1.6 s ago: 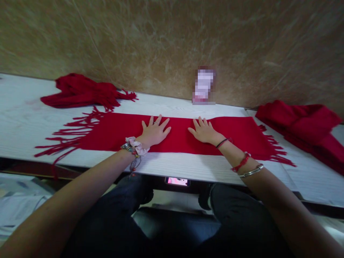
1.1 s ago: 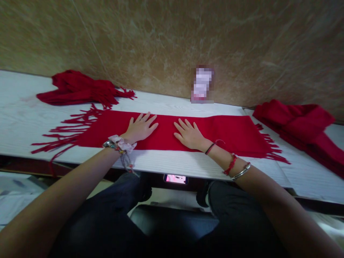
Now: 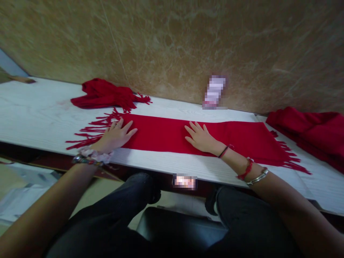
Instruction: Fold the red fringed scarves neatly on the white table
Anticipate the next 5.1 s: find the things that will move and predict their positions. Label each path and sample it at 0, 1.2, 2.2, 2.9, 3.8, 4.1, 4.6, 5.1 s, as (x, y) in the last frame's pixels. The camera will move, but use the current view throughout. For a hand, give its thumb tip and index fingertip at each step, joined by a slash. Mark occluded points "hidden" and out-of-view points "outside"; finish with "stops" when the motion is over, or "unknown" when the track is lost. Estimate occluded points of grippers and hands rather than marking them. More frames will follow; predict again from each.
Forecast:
red fringed scarf: (175, 135) (184, 137) stops
right hand: (184, 139)/(183, 127) (157, 149)/(155, 148) (155, 149)/(150, 148) (154, 151)/(153, 150) (156, 157)/(146, 149) (161, 161)/(152, 151) (172, 144)/(172, 130) (167, 146)/(166, 135)

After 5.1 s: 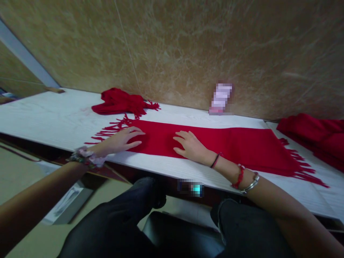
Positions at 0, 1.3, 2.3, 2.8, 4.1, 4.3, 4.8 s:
left hand: (141, 142)/(146, 136) (143, 147)/(148, 149) (135, 154)/(147, 152) (135, 150)/(145, 148) (140, 140)/(148, 133) (151, 134)/(153, 126) (153, 140)/(161, 135)
right hand: (173, 150)/(173, 140) (156, 150)/(157, 152) (158, 139)/(155, 137) (157, 140)/(150, 134) (160, 137)/(156, 129) (163, 139)/(160, 131) (179, 137)/(176, 129)

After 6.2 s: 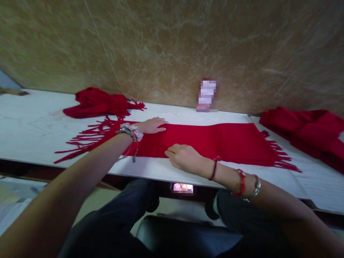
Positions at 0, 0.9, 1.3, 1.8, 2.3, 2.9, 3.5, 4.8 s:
red fringed scarf: (180, 141) (179, 141) (179, 141) (178, 141) (181, 136) (229, 142) (216, 141) (192, 137)
left hand: (165, 129)/(167, 123) (170, 126)/(170, 126) (171, 125)/(170, 126) (171, 125)/(170, 126) (178, 113)/(178, 115) (254, 117)/(255, 113) (223, 147)/(228, 138) (216, 152)/(213, 150)
right hand: (170, 159)/(167, 157) (167, 156)/(167, 159) (166, 156)/(166, 160) (163, 156)/(164, 160) (176, 145)/(176, 150) (282, 148)/(271, 138) (252, 156)/(243, 143) (217, 120)/(213, 113)

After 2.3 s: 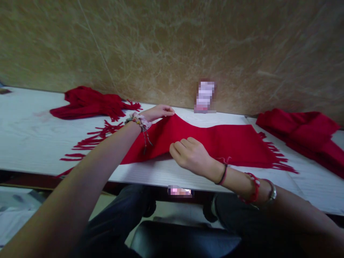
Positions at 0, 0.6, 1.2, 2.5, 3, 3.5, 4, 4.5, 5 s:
red fringed scarf: (180, 138) (227, 144) (213, 143) (190, 139) (193, 136) (191, 139) (196, 137) (196, 139) (197, 141)
left hand: (177, 114)/(176, 116) (252, 119)/(253, 115) (222, 149)/(227, 140) (216, 155)/(212, 152) (217, 146)/(214, 146) (221, 160)/(222, 149) (216, 150)/(220, 145) (219, 166)/(223, 149) (205, 162)/(211, 147)
right hand: (175, 148)/(175, 153) (281, 150)/(269, 140) (252, 159)/(242, 145) (215, 122)/(211, 115) (216, 116)/(214, 108) (215, 121)/(213, 114) (219, 118)/(219, 106) (213, 121)/(209, 111) (211, 132)/(208, 123)

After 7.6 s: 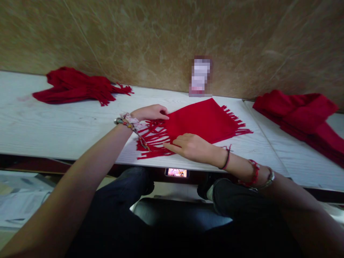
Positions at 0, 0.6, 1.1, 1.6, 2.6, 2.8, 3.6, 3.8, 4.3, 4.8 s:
red fringed scarf: (198, 124) (207, 122) (206, 123) (208, 123) (208, 123) (207, 123) (202, 125) stops
left hand: (169, 120)/(166, 121) (182, 87)/(190, 91) (182, 107)/(189, 102) (184, 111)/(187, 107) (206, 126)/(207, 114) (207, 136)/(205, 116) (188, 141)/(195, 122) (187, 141)/(195, 124) (200, 135)/(199, 116) (200, 126)/(197, 107)
right hand: (176, 149)/(165, 146) (217, 114)/(211, 104) (196, 116)/(188, 104) (223, 106)/(216, 109) (236, 113)/(231, 115) (222, 126)/(219, 129) (213, 134)/(210, 137) (232, 131)/(231, 135) (211, 133)/(209, 136) (226, 114)/(222, 117)

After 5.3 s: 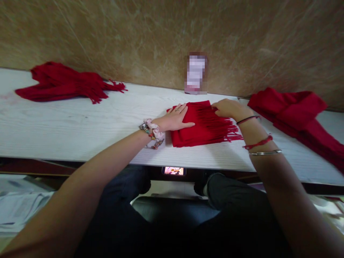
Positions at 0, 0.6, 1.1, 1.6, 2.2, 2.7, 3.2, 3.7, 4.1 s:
left hand: (195, 125)/(188, 107) (194, 125)/(188, 107) (193, 125)/(188, 107) (193, 125)/(188, 107) (194, 125)/(187, 107) (194, 124)/(188, 107) (194, 124)/(188, 107) (195, 124)/(189, 107) (225, 137)/(228, 125)
right hand: (218, 112)/(214, 113) (203, 110)/(199, 111) (211, 106)/(204, 104) (218, 105)/(216, 107) (231, 119)/(228, 122) (212, 128)/(207, 130) (220, 121)/(215, 124) unknown

